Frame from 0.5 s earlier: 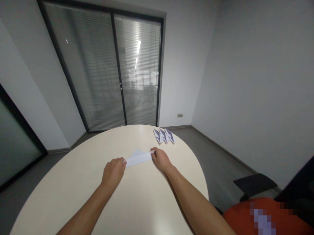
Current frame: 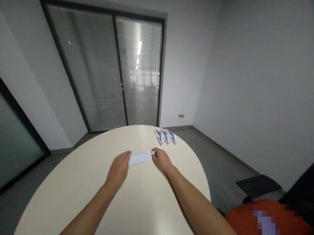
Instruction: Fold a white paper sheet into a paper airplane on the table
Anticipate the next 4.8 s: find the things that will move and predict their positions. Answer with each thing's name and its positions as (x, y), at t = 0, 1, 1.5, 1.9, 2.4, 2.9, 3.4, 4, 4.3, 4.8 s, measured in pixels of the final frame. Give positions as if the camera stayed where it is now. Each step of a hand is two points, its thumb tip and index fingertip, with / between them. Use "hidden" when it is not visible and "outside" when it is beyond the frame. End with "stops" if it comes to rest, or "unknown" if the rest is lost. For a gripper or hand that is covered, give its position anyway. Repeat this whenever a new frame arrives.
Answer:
white folded paper sheet: (140, 157) (139, 156) (138, 158) (136, 169) (136, 170) (137, 165) (136, 162) stops
left hand: (128, 162)/(132, 154) (136, 171)/(130, 161) (140, 171)/(138, 162) (136, 170)/(133, 160) (137, 172)/(137, 159) (141, 174)/(138, 166) (136, 173)/(138, 170) (136, 173)/(136, 171) (135, 171)/(136, 169) (135, 169)/(134, 168)
right hand: (154, 155)/(152, 151) (145, 162)/(148, 153) (143, 165)/(146, 166) unknown

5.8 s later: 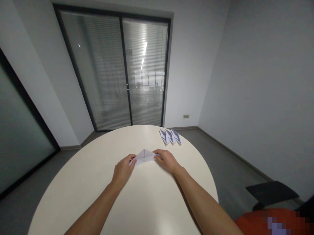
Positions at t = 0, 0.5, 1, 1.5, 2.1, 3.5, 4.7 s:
left hand: (135, 160)/(136, 158) (131, 160)/(132, 158) (131, 160)/(133, 160) (134, 166)/(135, 163) (143, 170)/(140, 160) (144, 170)/(145, 161) (137, 165)/(140, 162)
right hand: (156, 157)/(153, 154) (158, 155)/(157, 154) (158, 155)/(157, 155) (155, 158)/(155, 158) (146, 166)/(152, 153) (147, 168)/(152, 156) (157, 162)/(153, 156)

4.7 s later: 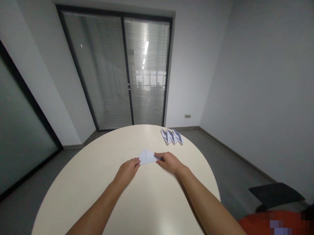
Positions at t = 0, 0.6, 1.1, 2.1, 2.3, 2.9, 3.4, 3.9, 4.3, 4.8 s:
left hand: (139, 165)/(141, 161) (139, 162)/(141, 161) (138, 161)/(140, 160) (139, 159)/(137, 151) (140, 160)/(140, 153) (146, 167)/(147, 159) (148, 174)/(152, 166) (147, 173)/(151, 165) (146, 169)/(147, 161) (156, 157)/(153, 152)
right hand: (158, 162)/(154, 155) (159, 158)/(155, 154) (161, 153)/(156, 149) (153, 160)/(147, 160) (151, 165)/(145, 164) (151, 169)/(148, 155) (151, 162)/(148, 154) (148, 158)/(149, 149) (150, 161)/(152, 150) (151, 163)/(153, 151)

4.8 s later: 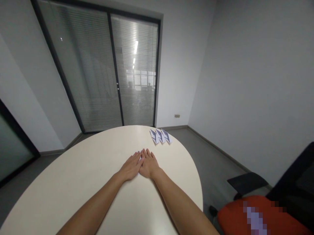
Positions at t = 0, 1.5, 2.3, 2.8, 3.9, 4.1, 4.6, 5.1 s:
left hand: (143, 158)/(142, 153) (137, 170)/(133, 160) (132, 168)/(133, 160) (132, 168)/(132, 160) (131, 169)/(134, 163) (132, 171)/(135, 165) (132, 170)/(136, 166) (131, 165)/(134, 165)
right hand: (139, 164)/(141, 152) (138, 166)/(141, 156) (135, 165)/(139, 154) (134, 164)/(137, 153) (135, 179)/(137, 158) (138, 180)/(137, 160) (139, 175)/(138, 164) (144, 165)/(142, 164)

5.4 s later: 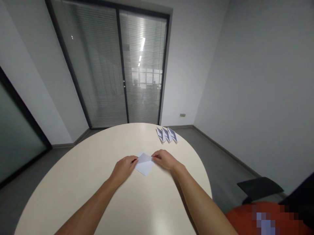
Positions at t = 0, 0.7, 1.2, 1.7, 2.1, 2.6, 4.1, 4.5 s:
white folded paper sheet: (144, 163) (142, 162) (140, 163) (144, 162) (144, 163) (143, 162) (144, 155) (144, 159)
left hand: (136, 161)/(139, 161) (134, 161)/(135, 158) (133, 164)/(141, 156) (139, 166)/(142, 159) (140, 168)/(143, 160) (142, 171)/(141, 158) (134, 155)/(135, 154) (134, 157)/(136, 156)
right hand: (153, 159)/(151, 160) (153, 157)/(148, 153) (137, 171)/(139, 155) (146, 164)/(146, 153) (144, 166)/(144, 154) (152, 160)/(151, 161) (153, 149)/(152, 151) (153, 153)/(153, 154)

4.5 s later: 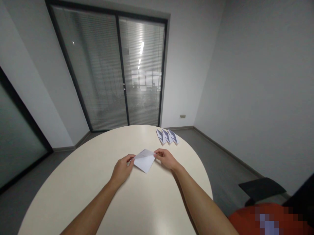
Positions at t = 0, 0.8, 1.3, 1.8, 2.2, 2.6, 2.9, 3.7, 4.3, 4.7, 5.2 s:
white folded paper sheet: (145, 161) (143, 166) (143, 166) (143, 165) (146, 167) (143, 165) (142, 161) stops
left hand: (134, 159)/(137, 158) (134, 164)/(139, 162) (140, 168)/(144, 162) (141, 168)/(144, 163) (146, 174)/(148, 168) (146, 176)/(148, 177) (145, 171)/(147, 169) (140, 166)/(138, 158) (139, 167)/(139, 159) (139, 166)/(141, 159) (140, 166)/(142, 155)
right hand: (154, 155)/(153, 156) (149, 160)/(143, 158) (144, 166)/(144, 157) (144, 166)/(145, 156) (146, 162)/(147, 154) (147, 162)/(145, 156) (147, 161)/(147, 161) (143, 167)/(144, 158) (152, 164)/(150, 160) (149, 165)/(149, 160) (147, 161)/(147, 159)

